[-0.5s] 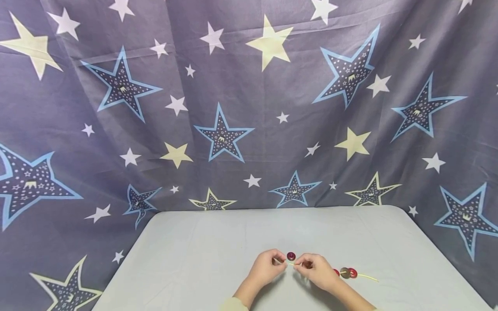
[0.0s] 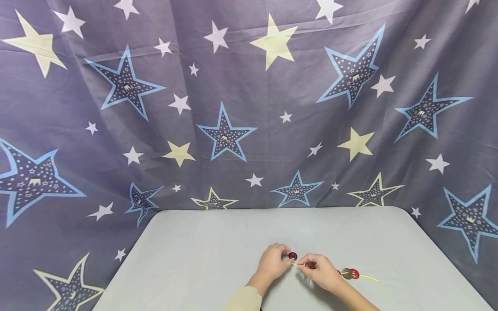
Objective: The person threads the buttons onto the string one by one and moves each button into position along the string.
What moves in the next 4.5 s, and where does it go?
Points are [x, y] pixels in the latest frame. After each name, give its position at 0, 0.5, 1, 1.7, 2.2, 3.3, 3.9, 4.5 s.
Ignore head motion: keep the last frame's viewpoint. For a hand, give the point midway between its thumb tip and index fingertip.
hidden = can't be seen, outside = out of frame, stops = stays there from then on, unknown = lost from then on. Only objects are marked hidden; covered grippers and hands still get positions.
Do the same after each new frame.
dark red button: [293, 256] [293, 255] [292, 256] [283, 251] [281, 252] [283, 259] stops

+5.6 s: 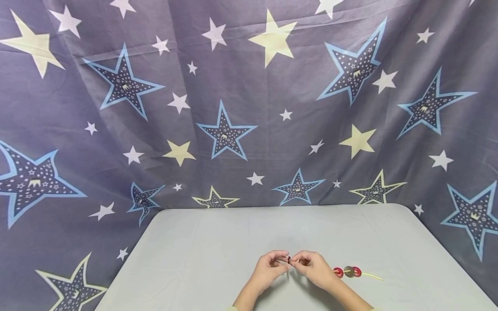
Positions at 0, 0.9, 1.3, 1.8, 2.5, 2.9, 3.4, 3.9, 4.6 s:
dark red button: [289, 259] [289, 259] [289, 259] [290, 259] [289, 260] [291, 261] [293, 263] [296, 267] [303, 270]
yellow string with threaded buttons: [337, 271] [337, 272] [336, 272] [337, 272] [337, 272] [339, 272] [341, 272] [345, 272] [314, 271]
right hand: [286, 262] [285, 259] [285, 259] [285, 261] [284, 259] [285, 262] [287, 264] [292, 267] [297, 270]

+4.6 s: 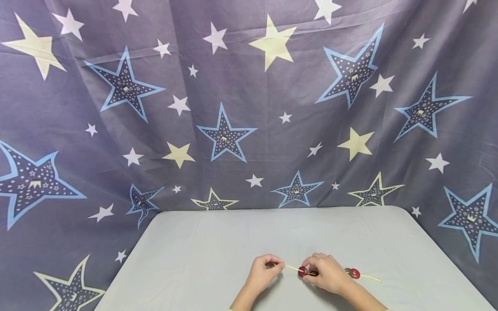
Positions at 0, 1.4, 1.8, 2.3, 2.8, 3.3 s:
yellow string with threaded buttons: [313, 273] [313, 273] [313, 274] [325, 274] [325, 274] [320, 270]
left hand: [278, 263] [277, 265] [277, 268] [275, 273] [274, 274] [265, 267]
right hand: [297, 271] [300, 274] [305, 268] [349, 265] [361, 273] [358, 264]

